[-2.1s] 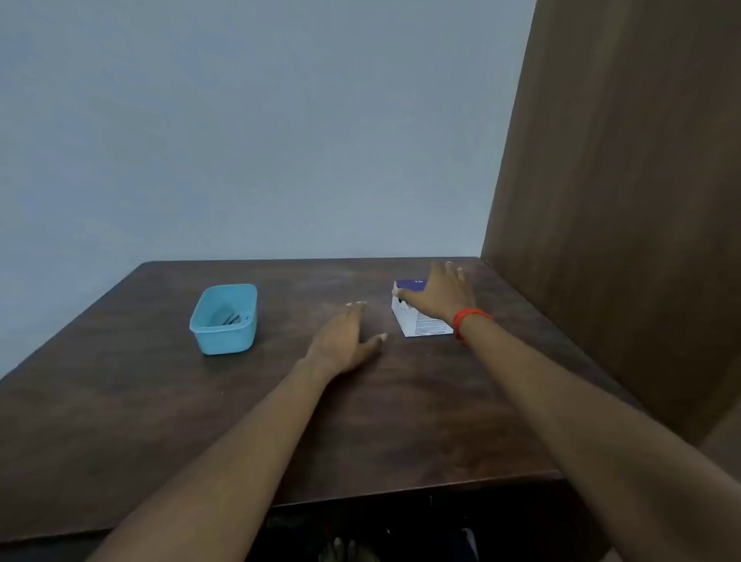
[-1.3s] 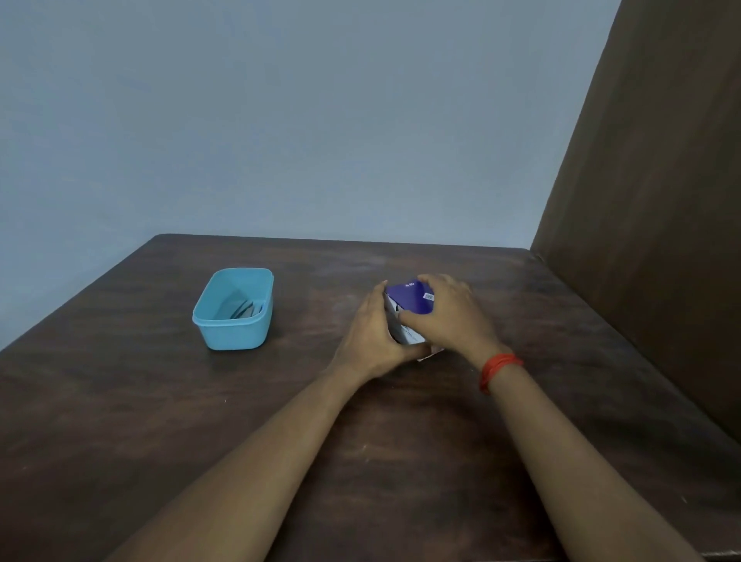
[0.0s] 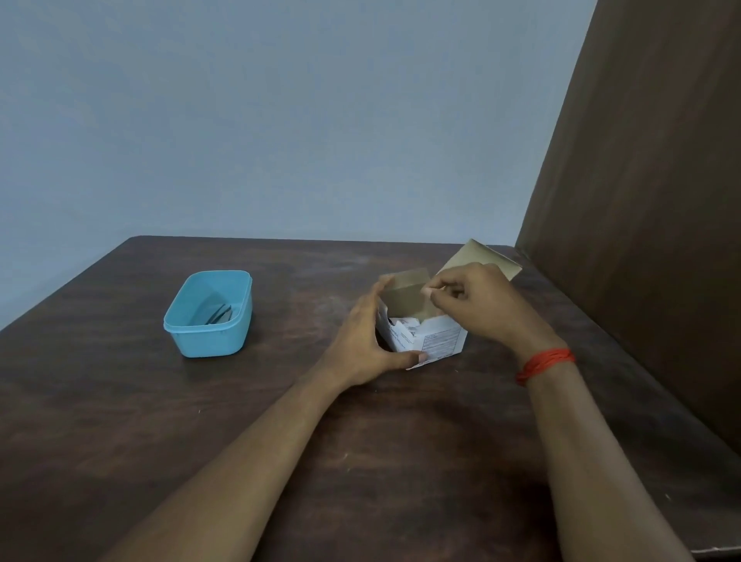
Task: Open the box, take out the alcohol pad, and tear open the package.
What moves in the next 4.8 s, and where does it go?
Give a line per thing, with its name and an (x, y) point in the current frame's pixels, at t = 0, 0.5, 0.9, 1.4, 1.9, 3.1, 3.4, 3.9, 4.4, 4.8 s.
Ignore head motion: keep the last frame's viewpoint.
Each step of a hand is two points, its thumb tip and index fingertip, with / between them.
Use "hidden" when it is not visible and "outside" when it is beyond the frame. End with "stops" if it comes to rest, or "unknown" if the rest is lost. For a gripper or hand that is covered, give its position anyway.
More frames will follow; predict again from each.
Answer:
small printed alcohol pad packet: hidden hidden hidden (420, 313) (426, 277) (356, 267) (386, 274) (379, 285) stops
left hand: (425, 360)/(396, 279) (425, 367)/(393, 276) (429, 366)/(389, 273) (427, 366)/(388, 272) (431, 364)/(391, 272) (402, 289)/(372, 261) (433, 309)/(405, 275) (425, 336)/(411, 287) (423, 346)/(397, 290) (414, 349)/(393, 291)
right hand: (428, 290)/(424, 295) (436, 325)/(434, 318) (401, 322)/(411, 306) (431, 305)/(429, 294) (435, 281)/(447, 281) (503, 243)/(502, 258) (507, 247)/(490, 247) (413, 312)/(402, 290) (418, 306)/(403, 285) (407, 315)/(396, 294)

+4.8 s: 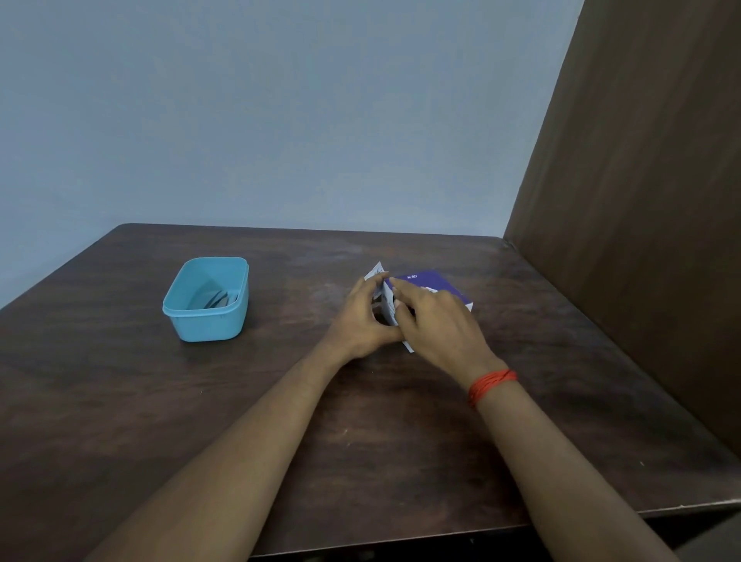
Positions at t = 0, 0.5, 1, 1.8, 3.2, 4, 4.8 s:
purple and white cardboard box: (424, 305) (422, 304) (499, 294) (509, 291) stops
small printed alcohol pad packet: (375, 275) (335, 285) (340, 288) (342, 296) (342, 284) (344, 302) (347, 304)
left hand: (408, 333)/(388, 278) (350, 304)/(341, 277) (347, 297)/(349, 285) (341, 295)/(332, 280) (338, 287)/(340, 279) (343, 299)/(346, 292) (345, 301)/(343, 294)
right hand: (403, 300)/(392, 280) (399, 299)/(399, 269) (478, 284)/(481, 260) (354, 285)/(352, 282) (361, 279)/(358, 276) (358, 303)/(355, 299) (380, 294)/(379, 295)

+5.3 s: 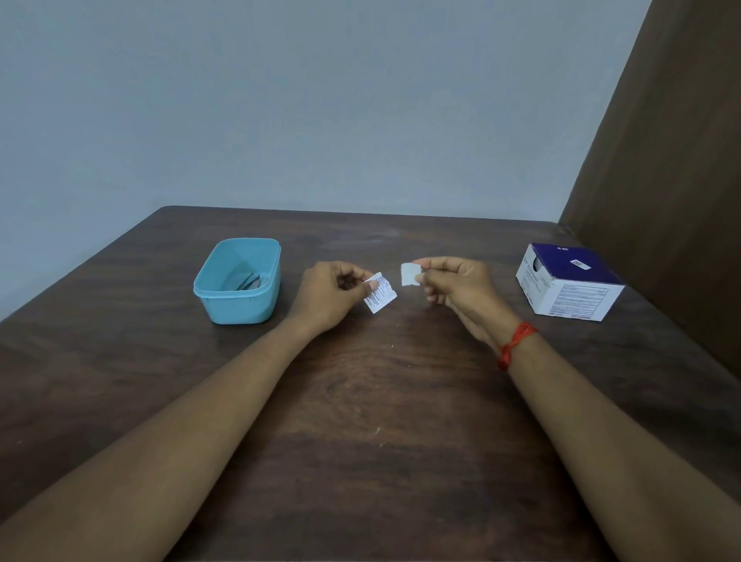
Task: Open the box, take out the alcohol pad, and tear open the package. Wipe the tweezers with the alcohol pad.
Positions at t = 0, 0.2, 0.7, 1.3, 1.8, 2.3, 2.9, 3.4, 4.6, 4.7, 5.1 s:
small printed alcohol pad packet: (379, 292) (371, 284) (358, 262) (351, 262) stops
white alcohol pad: (411, 275) (414, 273) (414, 271) (408, 277) (404, 277) (405, 278) (399, 275) (392, 274) (400, 261) (400, 264) (391, 270)
metal tweezers: (249, 282) (249, 282) (249, 282) (249, 282) hidden hidden (368, 272) (376, 279) (386, 285) stops
left hand: (374, 281)/(373, 278) (363, 274)/(359, 274) (348, 248)/(336, 258) (212, 265)/(213, 259) (226, 266)/(231, 274) (220, 216)/(212, 217) (364, 289)/(366, 278) (374, 286)/(377, 277) (383, 295)/(379, 282) (385, 296)/(382, 280) (383, 291)/(379, 275)
right hand: (417, 279)/(416, 269) (419, 278)/(421, 272) (418, 273)/(421, 271) (412, 277)/(415, 277) (409, 278)/(412, 278) (410, 278)/(413, 278) (404, 275)/(407, 274) (396, 273)/(402, 273) (400, 262)/(397, 266) (402, 265)/(399, 269) (394, 271)/(390, 274)

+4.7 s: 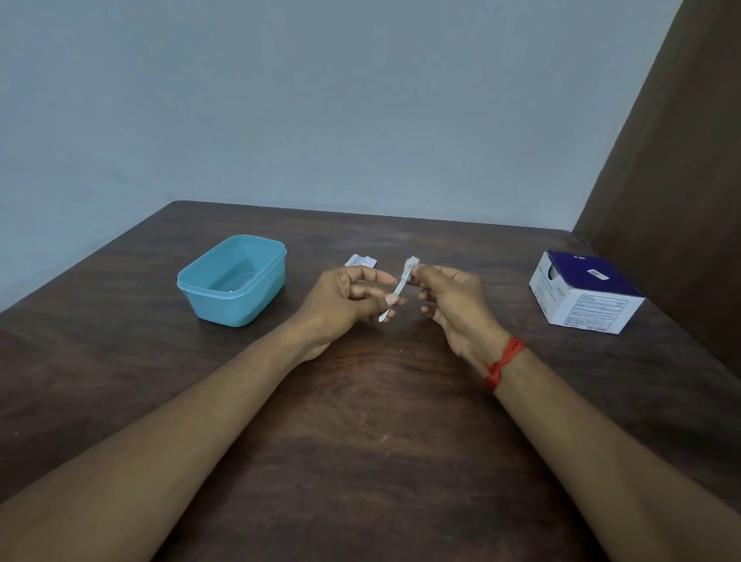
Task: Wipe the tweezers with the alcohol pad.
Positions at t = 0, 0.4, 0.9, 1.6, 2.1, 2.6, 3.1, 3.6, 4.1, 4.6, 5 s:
white alcohol pad: (411, 268) (402, 273) (414, 262) (400, 275) (401, 276) (406, 262) (411, 261) (404, 268) (404, 270) (417, 253) (416, 251)
metal tweezers: (397, 290) (395, 287) (402, 279) (401, 272) (401, 274) (396, 279) (393, 265) (398, 274) stops
left hand: (395, 300)/(393, 283) (394, 294)/(389, 278) (393, 298)/(397, 299) (391, 296)/(393, 298) (393, 299)/(385, 301) (390, 295)/(397, 305) (385, 285)/(390, 289) (387, 289)/(395, 296) stops
right hand: (413, 268)/(410, 272) (404, 274)/(400, 278) (415, 264)/(410, 267) (401, 280)/(400, 283) (401, 279)/(400, 282) (408, 264)/(405, 267) (412, 260)/(412, 266) (403, 270)/(402, 271) (402, 272)/(400, 274) (415, 258)/(412, 259) (416, 257)/(414, 257)

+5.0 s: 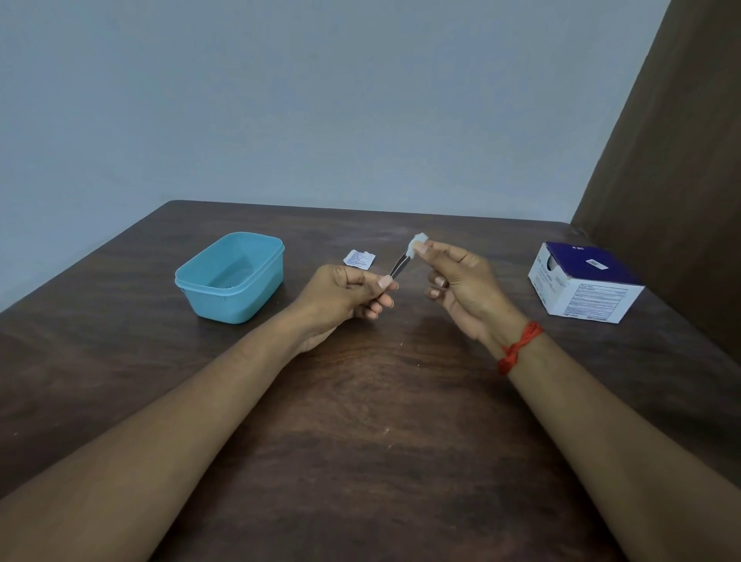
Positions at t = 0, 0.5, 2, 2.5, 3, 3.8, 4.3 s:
white alcohol pad: (416, 245) (402, 259) (410, 249) (397, 269) (407, 256) (412, 252) (403, 264)
left hand: (389, 281)/(395, 288) (386, 282)/(393, 287) (391, 287)/(395, 292) (389, 293)/(387, 296) (393, 298)/(391, 302) (389, 287)/(392, 290) (395, 289)/(390, 287)
right hand: (415, 250)/(413, 250) (400, 262)/(399, 264) (408, 250)/(406, 253) (395, 269)/(398, 271) (404, 256)/(406, 264) (408, 257)/(408, 260) (405, 264)/(403, 272)

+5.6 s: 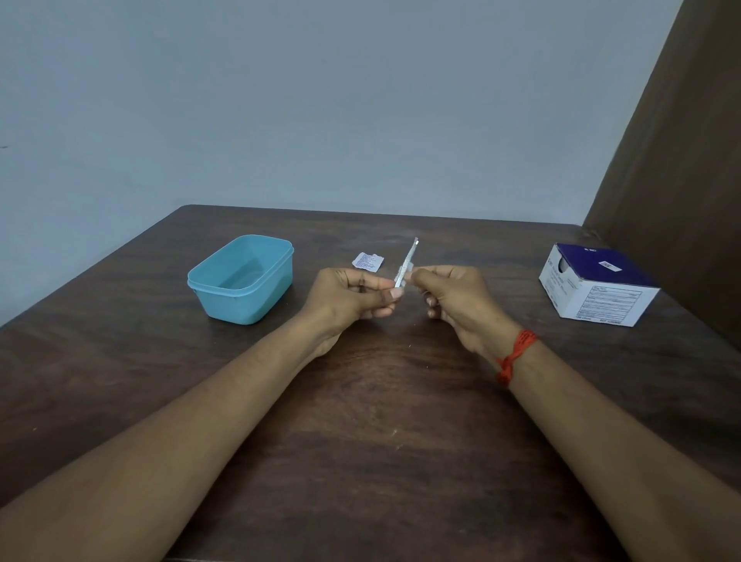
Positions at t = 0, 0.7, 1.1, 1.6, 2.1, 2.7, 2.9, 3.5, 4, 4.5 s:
right hand: (406, 273)/(406, 280) (405, 273)/(405, 279) (407, 270)/(407, 274) (404, 278)/(402, 279) (407, 274)/(408, 278) (405, 267)/(406, 270) (405, 270)/(406, 273) (410, 262)/(413, 265) (407, 265)/(413, 269) (407, 270)/(413, 274)

